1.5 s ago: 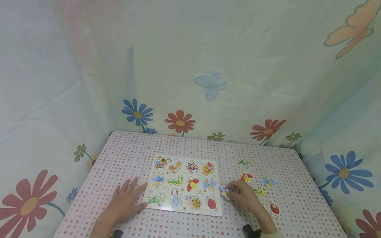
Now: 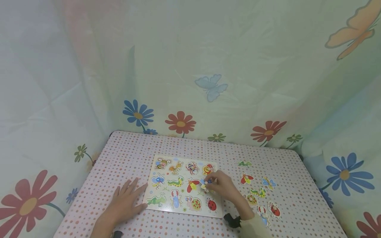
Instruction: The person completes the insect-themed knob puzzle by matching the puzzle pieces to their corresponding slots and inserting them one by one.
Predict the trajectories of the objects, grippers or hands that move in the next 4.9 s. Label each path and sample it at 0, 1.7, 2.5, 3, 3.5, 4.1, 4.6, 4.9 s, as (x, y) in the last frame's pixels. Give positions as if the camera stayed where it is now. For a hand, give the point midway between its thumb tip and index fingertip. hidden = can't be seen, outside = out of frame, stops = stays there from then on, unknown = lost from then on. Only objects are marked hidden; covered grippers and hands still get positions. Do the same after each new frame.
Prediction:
blue insect puzzle piece: (205, 183) (180, 176) (164, 178) (159, 179) stops
right hand: (214, 184) (188, 177) (172, 178) (167, 180) stops

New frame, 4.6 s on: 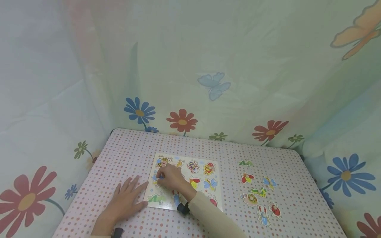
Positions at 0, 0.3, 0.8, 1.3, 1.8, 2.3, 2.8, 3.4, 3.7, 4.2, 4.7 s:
right hand: (166, 180) (166, 178) (178, 176) (198, 173) (216, 171) (233, 172) (253, 177) (266, 184) (267, 186) (268, 190) (267, 190)

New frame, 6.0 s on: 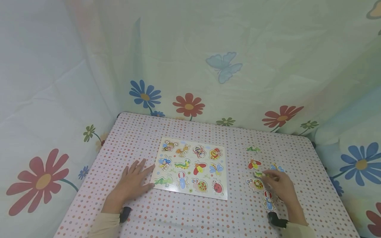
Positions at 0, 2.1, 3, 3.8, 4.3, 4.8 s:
green caterpillar puzzle piece: (261, 175) (216, 165) (200, 165) (189, 165) (181, 165) (180, 165)
right hand: (270, 174) (226, 165) (210, 165) (199, 165) (192, 165) (189, 165)

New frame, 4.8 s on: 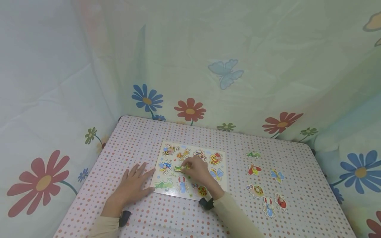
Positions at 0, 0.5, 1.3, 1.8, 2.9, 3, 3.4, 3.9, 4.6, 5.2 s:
right hand: (190, 169) (189, 170) (189, 170) (190, 169) (213, 162) (217, 161) (233, 160) (249, 161) (263, 164) (263, 165)

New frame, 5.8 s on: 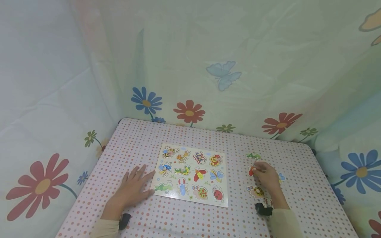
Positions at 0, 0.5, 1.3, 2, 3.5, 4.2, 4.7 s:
red and yellow firefly puzzle piece: (253, 171) (253, 170) (250, 170) (240, 170) (223, 171) (214, 172) (208, 171)
right hand: (263, 167) (263, 167) (259, 165) (249, 166) (230, 167) (221, 167) (215, 167)

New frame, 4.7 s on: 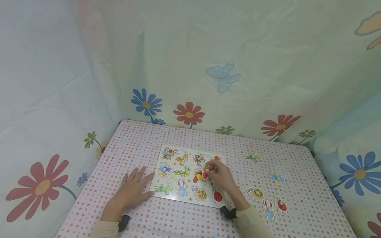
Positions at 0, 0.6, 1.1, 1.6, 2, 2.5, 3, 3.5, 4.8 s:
red and yellow firefly puzzle piece: (208, 173) (200, 174) stops
right hand: (214, 168) (207, 170) (206, 172) (206, 172) (206, 172) (206, 172) (211, 170) (222, 167) (267, 169)

